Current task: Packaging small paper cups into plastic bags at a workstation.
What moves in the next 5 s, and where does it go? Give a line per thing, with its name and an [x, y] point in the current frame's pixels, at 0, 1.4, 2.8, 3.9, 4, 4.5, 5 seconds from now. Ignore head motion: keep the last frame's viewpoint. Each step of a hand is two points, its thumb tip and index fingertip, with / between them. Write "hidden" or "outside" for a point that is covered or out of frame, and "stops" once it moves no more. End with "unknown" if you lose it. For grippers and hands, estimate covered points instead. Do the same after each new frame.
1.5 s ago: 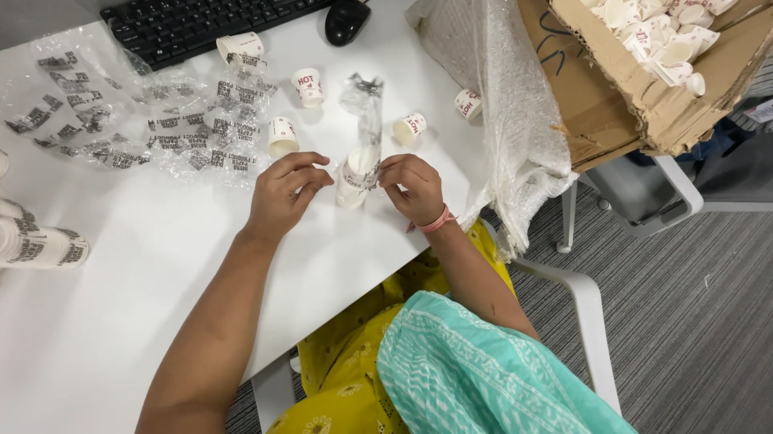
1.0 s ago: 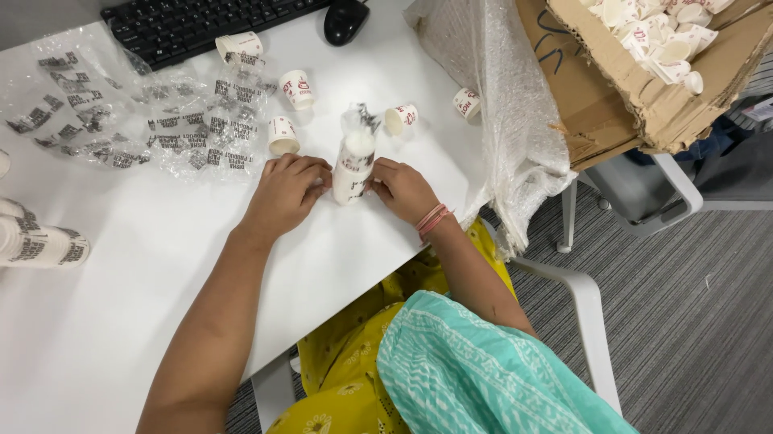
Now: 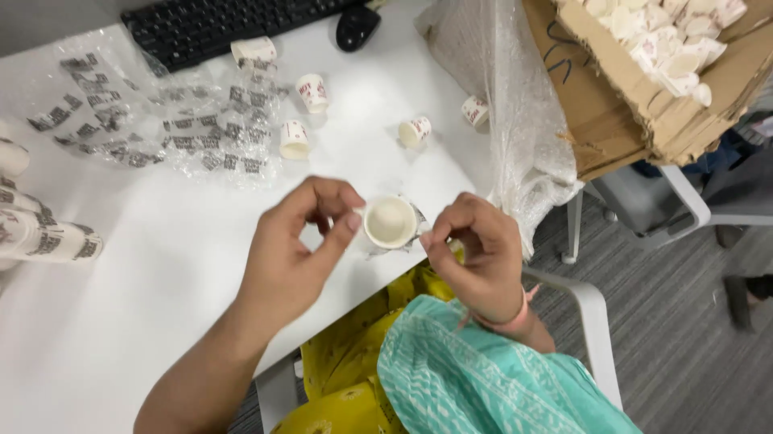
stack of paper cups in a printed plastic sleeve: [390, 224] [364, 198] [318, 210] [88, 145] [46, 145] [42, 153] [44, 176]
left hand: [356, 209]/[355, 195] [374, 218]/[364, 166] [339, 250]/[337, 210] [169, 157]/[124, 124] [122, 142]/[41, 122] [109, 161]/[12, 171] [91, 175]/[6, 191]
right hand: [421, 227]/[426, 220] [390, 209]/[377, 172] [342, 236]/[342, 206] [340, 216]/[333, 202] [337, 218]/[329, 206] stops

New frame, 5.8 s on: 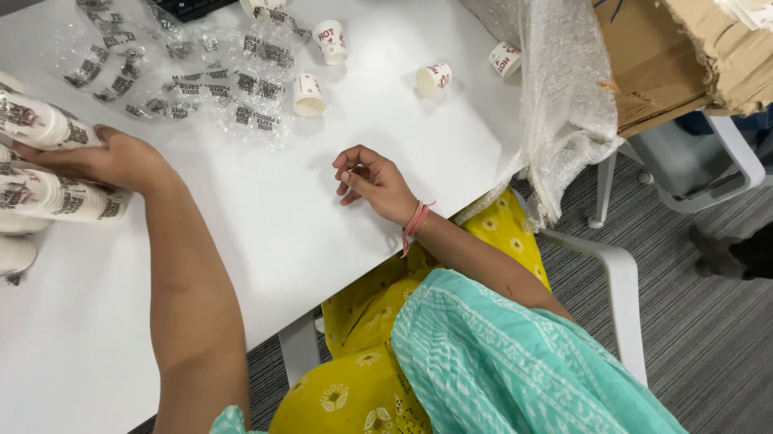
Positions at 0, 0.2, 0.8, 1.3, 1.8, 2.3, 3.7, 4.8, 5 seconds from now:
stack of paper cups in a printed plastic sleeve: [48, 127] [29, 117] [43, 100] stops
short stack of white paper cups with red print: [308, 95] [308, 95] [308, 95] [308, 95] [295, 99] [311, 108] [368, 150] [359, 154] [356, 160]
white paper cup with red print: [434, 80] [434, 80] [434, 80] [434, 80] [434, 80] [434, 80] [434, 80] [391, 128] [373, 146]
left hand: [96, 139]/[18, 153] [90, 130]/[11, 147] [188, 120]/[110, 151] [281, 111]/[247, 75] [295, 113]/[274, 85] [307, 107]/[288, 74] [332, 128]/[316, 103] [374, 178]/[352, 136] [374, 176]/[351, 132]
right hand: [344, 176]/[337, 169] [341, 173]/[334, 167] [338, 171]/[331, 167] [327, 154]/[315, 115] [321, 141]/[313, 119] [351, 132]/[348, 108] [356, 172]/[358, 119] [400, 140]/[391, 105] [394, 150]/[368, 123]

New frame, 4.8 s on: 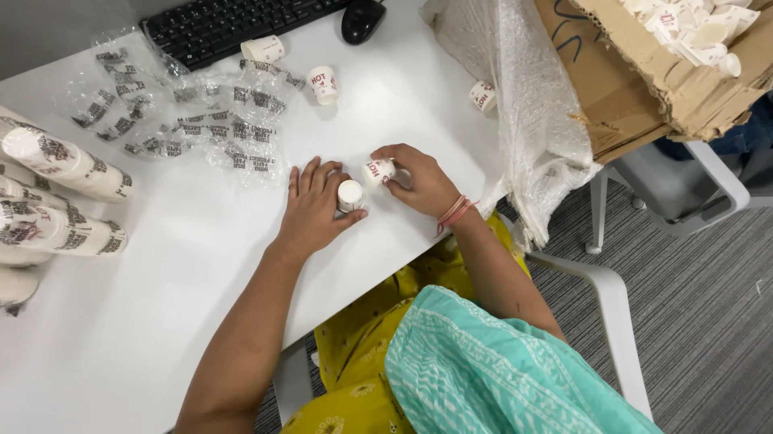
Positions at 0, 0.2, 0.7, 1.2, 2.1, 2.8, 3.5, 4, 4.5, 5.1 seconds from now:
white paper cup with red print: [378, 171] [362, 189] [347, 195] hidden hidden hidden hidden hidden hidden hidden
white paper cup with red print: [483, 95] [483, 95] [483, 95] [463, 110] [343, 190] hidden hidden hidden hidden hidden
white paper cup with red HOT print: [322, 84] [322, 84] [322, 84] [322, 84] [322, 84] [338, 101] [339, 142] [298, 153] [344, 176] hidden
left hand: [366, 216]/[344, 178] [366, 214]/[343, 175] [362, 215]/[338, 164] [358, 209]/[340, 174] [354, 216]/[338, 173] [327, 173]/[303, 129] [300, 163]/[307, 166] [276, 159]/[282, 163] [314, 171]/[322, 163] [273, 153]/[248, 132]
right hand: [388, 181]/[378, 151] [382, 191]/[356, 168] [371, 197]/[334, 166] [461, 123]/[457, 100] [350, 195]/[350, 174] [334, 115]/[326, 82] [339, 163]/[338, 132] [341, 210]/[329, 170] [348, 188]/[344, 154] [297, 105]/[273, 70]

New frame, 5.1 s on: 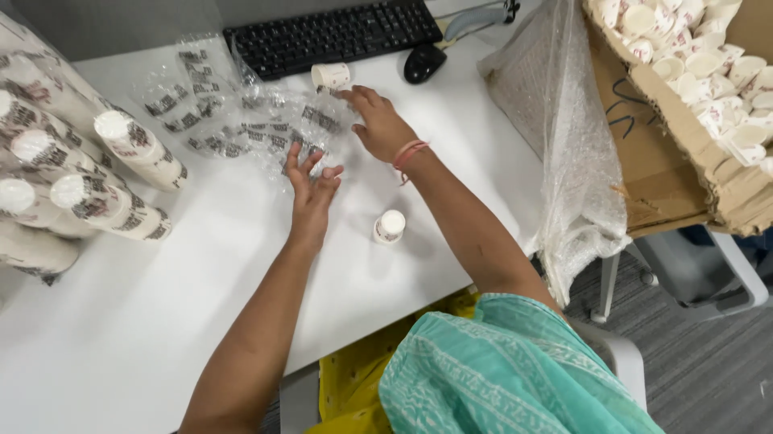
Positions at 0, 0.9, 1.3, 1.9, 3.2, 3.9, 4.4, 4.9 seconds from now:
few nested white paper cups with red print: [331, 76] [433, 133] [415, 212] [346, 181] [347, 176] [387, 212] [351, 189] [389, 213]
left hand: [329, 170]/[305, 147] [342, 177]/[312, 139] [403, 266]/[377, 202] [356, 202]/[337, 177] [347, 191]/[330, 164] [374, 226]/[371, 191] [362, 204]/[347, 169] [392, 231]/[396, 200]
right hand: [354, 129]/[338, 94] [414, 146]/[432, 112] [406, 228]/[420, 185] [427, 216]/[436, 190] [392, 242]/[379, 218] [405, 229]/[409, 196] [388, 247]/[383, 190] [382, 239]/[390, 182]

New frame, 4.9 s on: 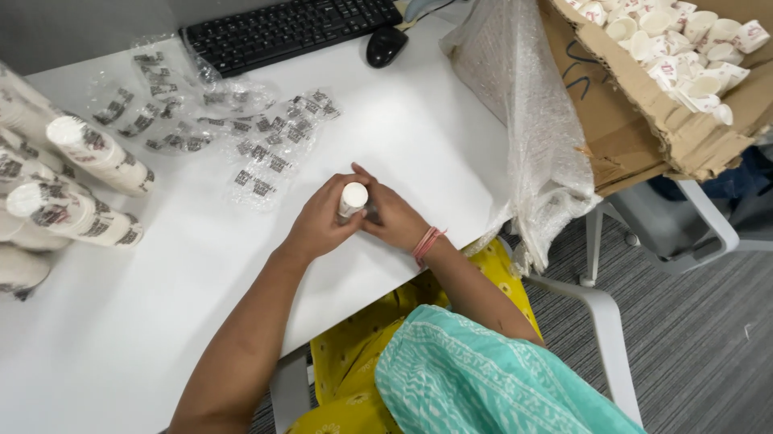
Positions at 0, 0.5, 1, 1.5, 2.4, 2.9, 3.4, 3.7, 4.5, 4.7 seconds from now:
short stack of white paper cups with red print: [351, 201] [339, 183] [328, 188] [327, 190] stops
left hand: [361, 213]/[361, 182] [354, 206]/[339, 162] [339, 207]/[309, 155] [339, 209]/[308, 159] [339, 210]/[318, 167] [339, 212]/[321, 168] [344, 218]/[312, 163] [343, 217]/[311, 160] stops
right hand: [354, 223]/[355, 166] [492, 140]/[494, 96] [642, 55]/[665, 41] [677, 35]/[662, 61] outside unknown

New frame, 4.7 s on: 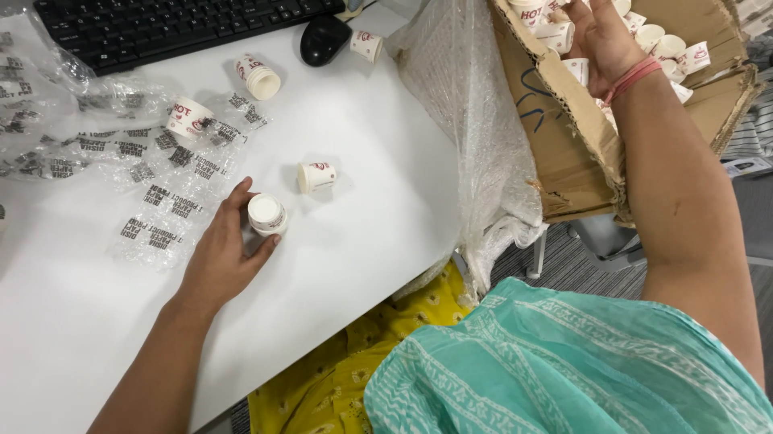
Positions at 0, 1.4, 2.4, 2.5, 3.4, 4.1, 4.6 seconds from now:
short stack of white paper cups with red print: [267, 215] [267, 215] [258, 214] [261, 218] [285, 234] [281, 254] [281, 254]
white paper cup with red print: [316, 177] [316, 177] [316, 177] [316, 177] [328, 227] [287, 259] [290, 259]
few nested white paper cups with red print: hidden outside [290, 185] stops
left hand: [277, 237]/[243, 180] [275, 238]/[247, 181] [275, 243]/[239, 180] [273, 243]/[242, 184] [293, 259]/[287, 210] [286, 286]/[276, 214] [297, 276]/[290, 230]
right hand: outside outside [414, 227]/[413, 223] [408, 219]/[409, 215] [338, 236]/[357, 216] [292, 279]/[311, 235] [306, 272]/[317, 225]

